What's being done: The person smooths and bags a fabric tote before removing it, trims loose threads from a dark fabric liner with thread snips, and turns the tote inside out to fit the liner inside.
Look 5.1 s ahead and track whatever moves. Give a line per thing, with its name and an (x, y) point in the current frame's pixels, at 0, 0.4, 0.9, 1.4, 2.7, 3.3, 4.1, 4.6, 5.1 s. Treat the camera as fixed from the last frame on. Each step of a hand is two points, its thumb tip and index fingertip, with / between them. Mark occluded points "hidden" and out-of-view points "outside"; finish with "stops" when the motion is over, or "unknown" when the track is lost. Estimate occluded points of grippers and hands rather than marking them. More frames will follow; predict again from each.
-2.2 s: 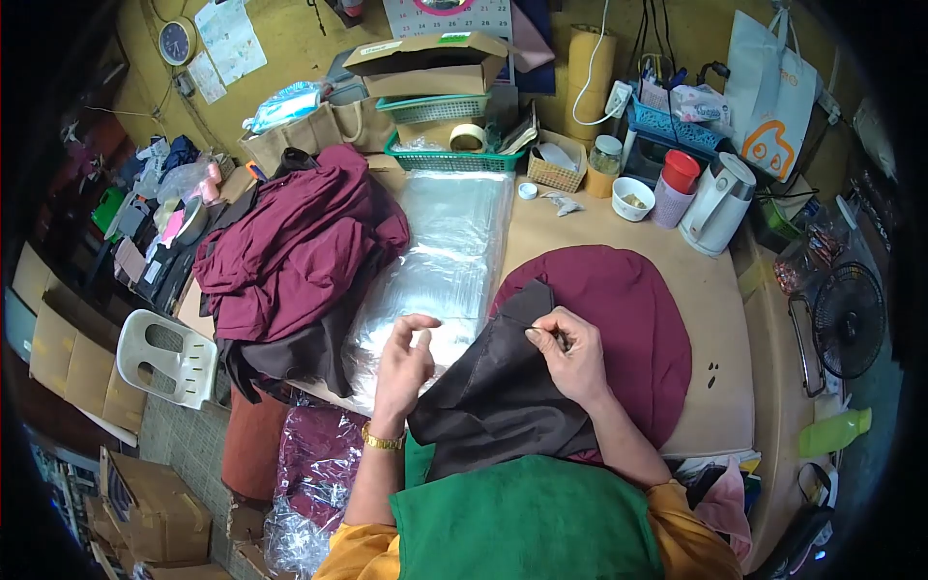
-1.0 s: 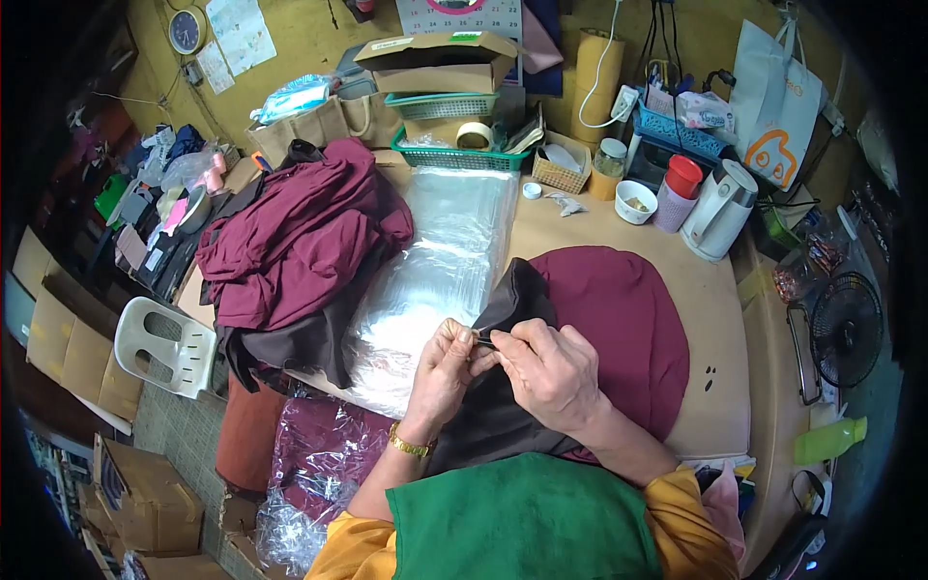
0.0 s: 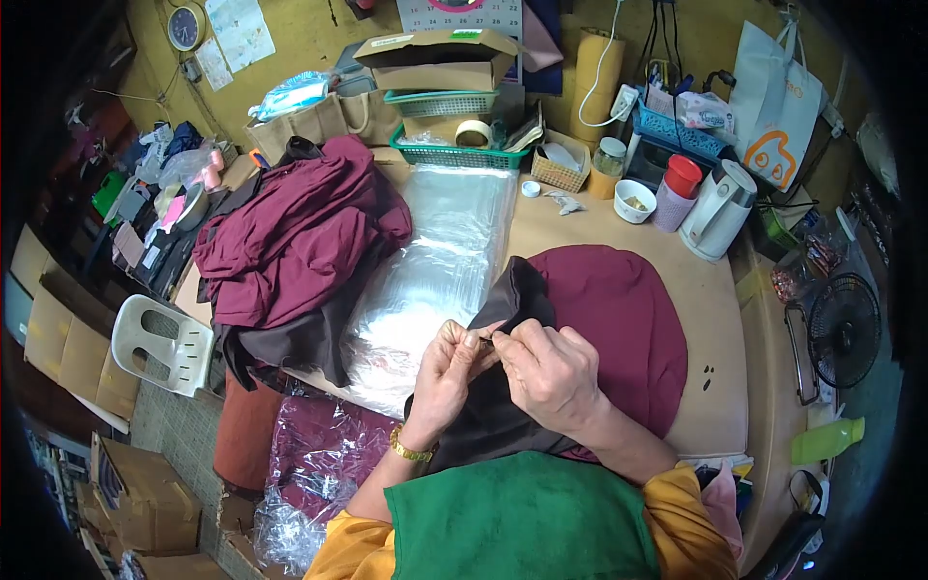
maroon fabric tote with dark liner: (566, 362) (562, 365) (563, 364) (564, 361) (560, 367) (552, 345) (574, 315) (575, 307) (576, 307)
black thread snips: (490, 341) (538, 324) (538, 340) (566, 304) (533, 340) (624, 263) (576, 292) (545, 320) (544, 320)
left hand: (469, 332)/(473, 347) (381, 312)/(389, 320) (485, 338)/(485, 329) (484, 341)/(490, 335) (477, 334)/(462, 339) (448, 335)/(442, 345) (470, 320)/(445, 299) (444, 338)/(447, 354) (484, 337)/(482, 352)
right hand: (508, 349)/(504, 340) (509, 327)/(519, 323) (505, 341)/(514, 325) (537, 299)/(534, 299) (501, 335)/(508, 344) (611, 245)/(597, 249) (576, 292)/(567, 279) (533, 322)/(542, 304) (531, 315)/(536, 307)

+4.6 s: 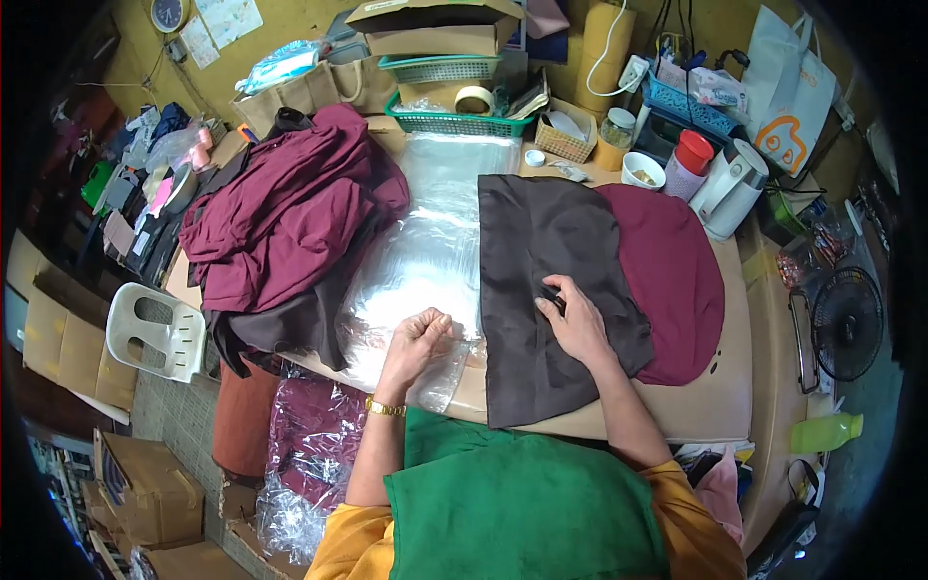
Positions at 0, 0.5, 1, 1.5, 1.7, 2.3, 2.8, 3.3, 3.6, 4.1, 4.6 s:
black thread snips: (554, 297) (552, 297) (508, 317) (521, 305) (538, 285) (500, 315) (491, 307) (535, 274) (523, 275) (534, 268) (541, 271)
left hand: (446, 317)/(450, 334) (490, 316)/(487, 331) (449, 308)/(457, 330) (493, 319)/(495, 327) (471, 323)/(464, 341) (455, 308)/(463, 332) (460, 310)/(461, 337) (478, 323)/(469, 338) (465, 324)/(466, 343) (486, 334)/(478, 344) (405, 310)/(409, 319)
right hand: (541, 300)/(550, 280) (539, 292)/(544, 283) (504, 330)/(509, 306) (498, 300)/(502, 302) (520, 279)/(522, 294) (498, 324)/(501, 305) (493, 316)/(495, 303) (523, 270)/(531, 268) (512, 276)/(526, 264) (521, 268)/(534, 258) (526, 262)/(540, 257)

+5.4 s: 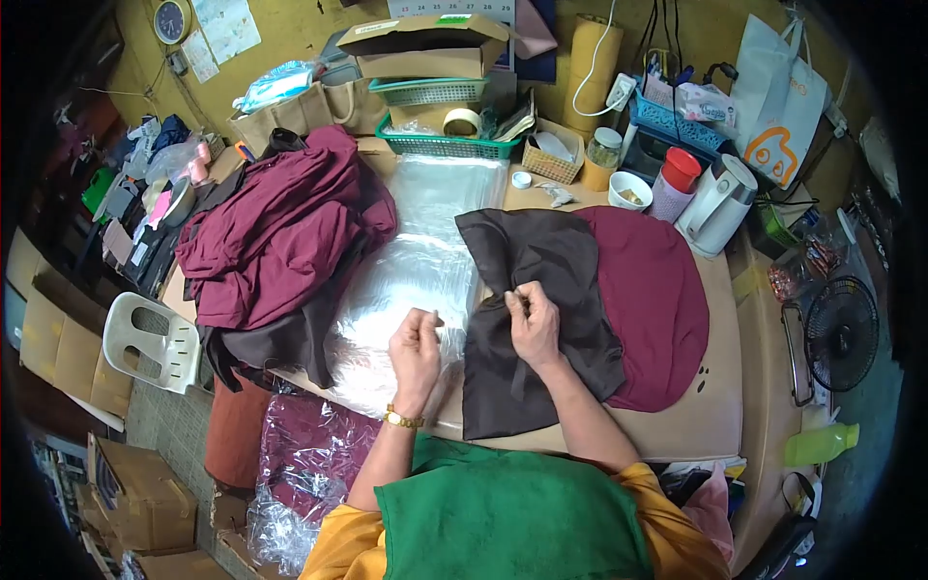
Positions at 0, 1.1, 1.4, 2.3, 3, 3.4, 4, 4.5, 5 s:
maroon fabric tote with dark liner: (580, 309) (577, 309) (572, 310) (578, 294) (577, 291) (577, 288) (567, 291) stops
black thread snips: (522, 302) (504, 312) (491, 324) (526, 266) (494, 324) (498, 314) (486, 343) (466, 362) (485, 340)
left hand: (435, 313)/(438, 334) (443, 312)/(453, 321) (444, 316)/(451, 322) (471, 376)/(470, 380) (471, 388)/(464, 392) (442, 375)/(444, 381) (420, 358)/(427, 363) stops
right hand: (508, 294)/(518, 298) (490, 320)/(501, 300) (490, 330)/(499, 315) (517, 261)/(525, 260) (483, 328)/(498, 319) (486, 316)/(501, 305) (485, 350)/(487, 330) (468, 370)/(473, 346) (463, 354)/(472, 328)

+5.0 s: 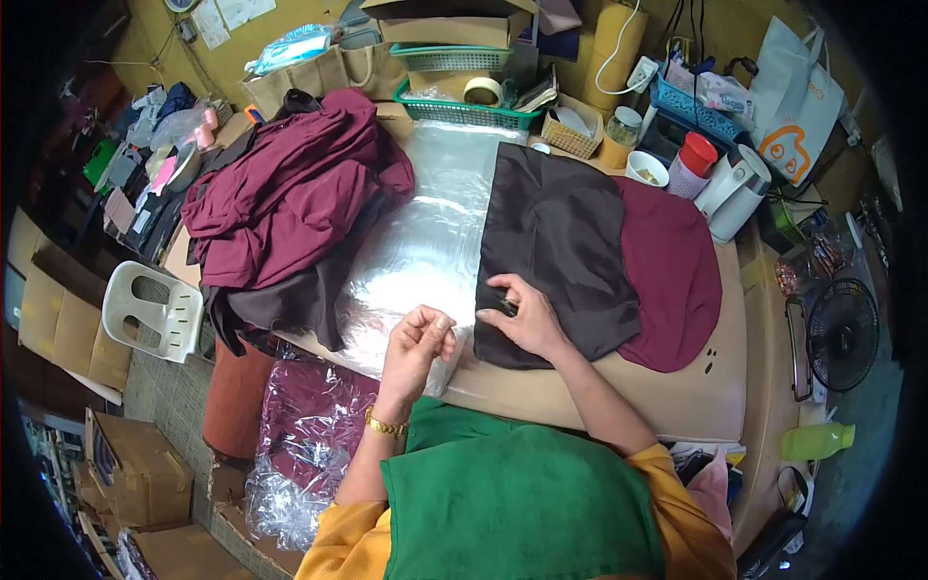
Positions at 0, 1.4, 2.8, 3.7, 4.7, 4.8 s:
black thread snips: (505, 304) (538, 292) (511, 338) (544, 273) (546, 284) (545, 284)
left hand: (444, 323)/(450, 326) (467, 317)/(475, 327) (479, 338)/(478, 346) (478, 368)/(467, 379) (449, 273)/(452, 295) (427, 269)/(436, 281)
right hand: (481, 317)/(491, 292) (517, 291)/(528, 272) (510, 347)/(522, 326) (537, 273)/(549, 263) (535, 281)/(548, 275) (535, 281)/(547, 276)

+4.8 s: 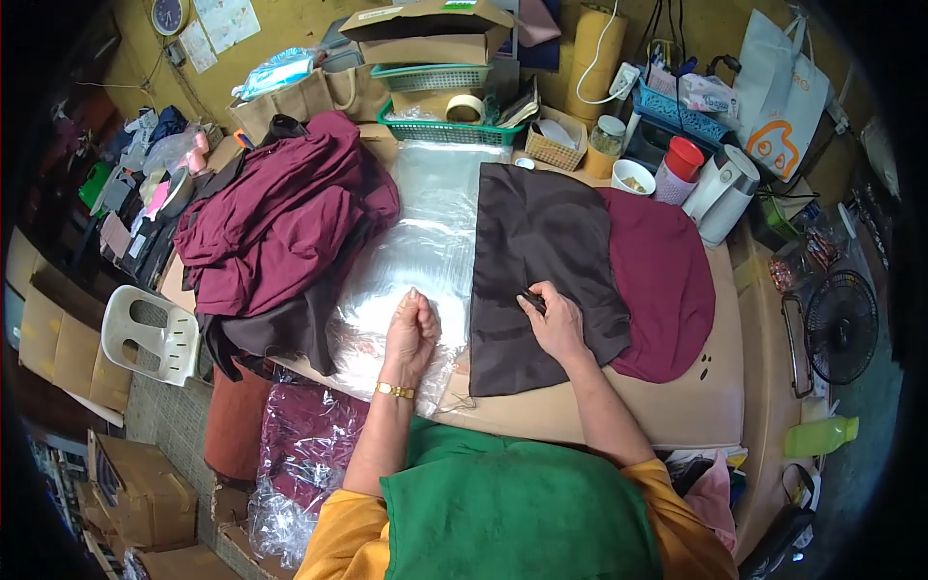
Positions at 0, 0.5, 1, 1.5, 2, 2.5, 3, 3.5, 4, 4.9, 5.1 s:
black thread snips: (532, 302) (530, 303) (474, 303) (476, 297) (537, 243) (503, 354) (539, 343) (519, 358) (500, 373) (493, 386) (494, 388)
left hand: (413, 292)/(422, 305) (462, 308)/(457, 316) (453, 301)/(450, 312) (453, 312)/(451, 319) (477, 373)/(475, 383) (488, 387)/(468, 362) (425, 354)/(409, 322) (475, 351)/(454, 316) (497, 435)/(474, 435) (457, 353)/(450, 346) (447, 352)/(445, 354)
right hand: (521, 299)/(534, 293) (518, 304)/(529, 292) (478, 314)/(480, 297) (477, 305)/(483, 291) (530, 235)/(535, 238) (485, 360)/(492, 350) (516, 339)/(528, 343) (500, 356)/(511, 355) (501, 367)/(501, 361) (499, 376)/(495, 371) (497, 376)/(497, 372)

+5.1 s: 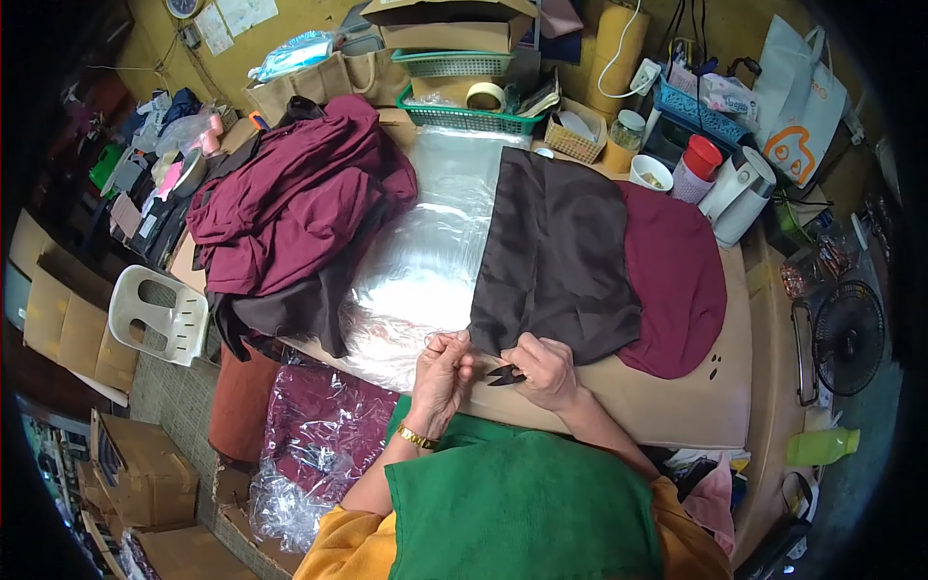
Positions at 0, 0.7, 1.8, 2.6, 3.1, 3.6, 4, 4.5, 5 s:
black thread snips: (508, 376) (522, 340) (545, 329) (546, 319) (531, 316) (526, 314) (526, 333) (538, 322) (500, 344)
left hand: (462, 337)/(459, 340) (467, 330)/(475, 338) (469, 336)/(479, 343) (487, 340)/(480, 333) (468, 349)/(467, 349) (467, 338)/(459, 352) (481, 339)/(481, 347) (468, 310)/(471, 320) (470, 326)/(472, 329)
right hand: (511, 363)/(512, 359) (527, 351)/(535, 322) (518, 334)/(526, 316) (529, 309)/(532, 315) (512, 314)/(526, 304) (509, 314)/(517, 304) (499, 336)/(505, 328) (510, 325)/(521, 321) (494, 343)/(501, 336)

